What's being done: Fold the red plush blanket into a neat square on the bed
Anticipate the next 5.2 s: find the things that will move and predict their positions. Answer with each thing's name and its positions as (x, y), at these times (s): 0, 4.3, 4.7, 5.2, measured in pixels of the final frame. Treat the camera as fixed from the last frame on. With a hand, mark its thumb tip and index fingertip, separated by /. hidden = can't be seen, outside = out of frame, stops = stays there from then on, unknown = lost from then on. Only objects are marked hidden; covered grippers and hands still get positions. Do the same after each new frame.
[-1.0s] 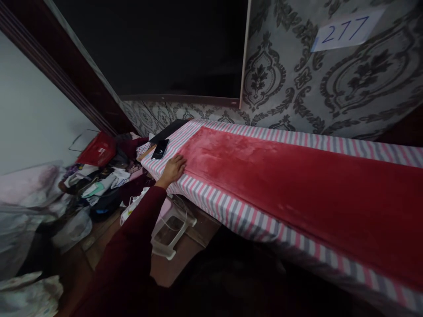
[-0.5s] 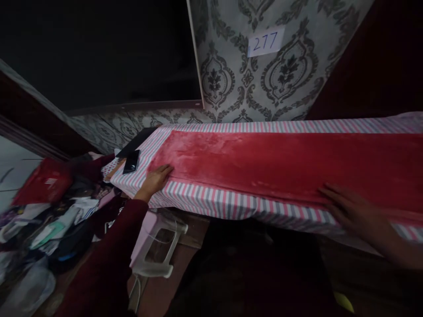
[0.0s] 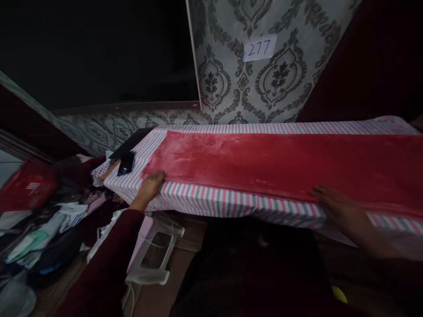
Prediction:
red plush blanket: (284, 166) (305, 165) (304, 168) (302, 165)
left hand: (162, 180)/(168, 174) (239, 187)/(250, 176) (240, 188)/(251, 178) (238, 179)/(245, 168)
right hand: (321, 201)/(309, 193) (239, 142)/(243, 129) (244, 143)/(242, 136) (233, 146)/(238, 135)

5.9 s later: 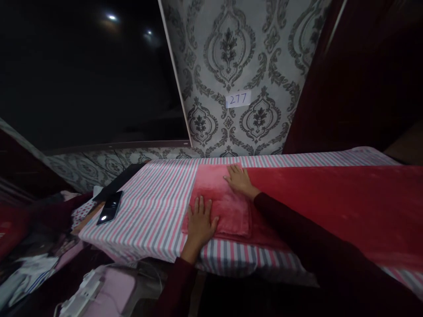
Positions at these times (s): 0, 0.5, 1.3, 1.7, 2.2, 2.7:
left hand: (215, 216)/(209, 200) (214, 217)/(208, 201) (213, 172)/(208, 168) (210, 171)/(204, 168) (220, 196)/(217, 185) (208, 199)/(205, 187)
right hand: (225, 176)/(227, 168) (226, 176)/(231, 170) (227, 177)/(234, 169) (228, 176)/(233, 169) (223, 197)/(228, 184) (224, 196)/(228, 184)

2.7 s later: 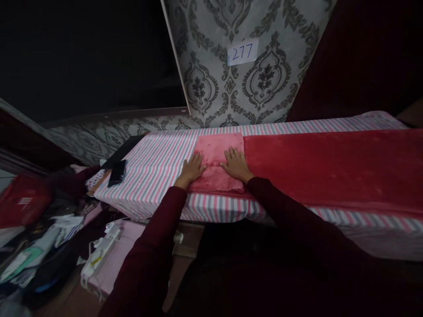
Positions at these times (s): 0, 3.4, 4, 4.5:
left hand: (205, 164)/(202, 155) (179, 179)/(176, 175) (177, 180)/(175, 176) (189, 164)/(187, 166)

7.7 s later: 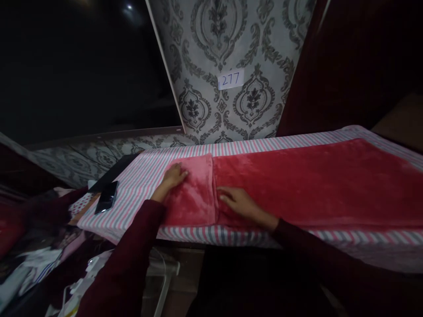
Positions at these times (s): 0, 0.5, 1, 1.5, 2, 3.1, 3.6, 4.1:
red plush blanket: (274, 187) (273, 186) (273, 186) (276, 186) (276, 188) (263, 182) stops
left hand: (185, 173)/(180, 164) (203, 198)/(195, 184) (207, 201)/(197, 186) (170, 203)/(165, 196) (158, 204)/(154, 198) (189, 175)/(185, 167) (188, 171)/(185, 163) unknown
right hand: (220, 197)/(213, 191) (210, 181)/(208, 169) (204, 179)/(198, 167) (204, 183)/(203, 172) (204, 182)/(203, 172) (196, 169)/(201, 160) (249, 166)/(247, 158) outside

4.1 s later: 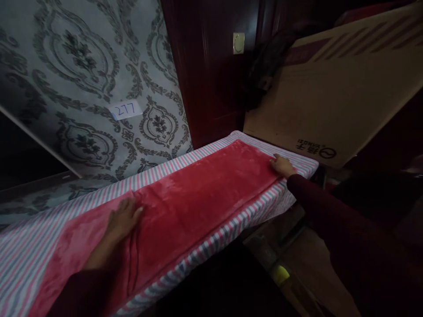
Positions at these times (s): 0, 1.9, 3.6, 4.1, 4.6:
red plush blanket: (182, 207) (179, 214) (162, 222) (163, 226) (158, 222)
right hand: (270, 160)/(272, 156) (270, 159)/(274, 160) (207, 232)/(192, 226) (197, 236)/(184, 230) (198, 250)/(187, 238)

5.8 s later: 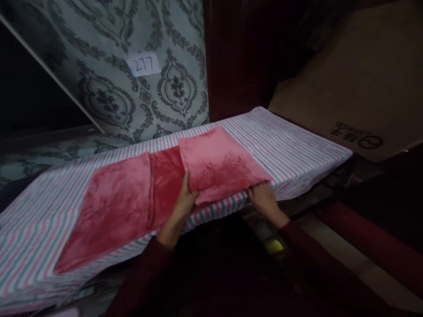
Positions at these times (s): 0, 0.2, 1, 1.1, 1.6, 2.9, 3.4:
left hand: (201, 188)/(186, 166) (198, 192)/(184, 174) (203, 196)/(205, 188) (203, 195)/(206, 187) (199, 172)/(202, 161) (200, 198)/(204, 197) (201, 200)/(205, 200)
right hand: (244, 185)/(245, 184) (249, 190)/(245, 187) (244, 181)/(238, 177) (243, 181)/(237, 176) (242, 177)/(237, 171) (260, 177)/(255, 175) (215, 199)/(205, 189)

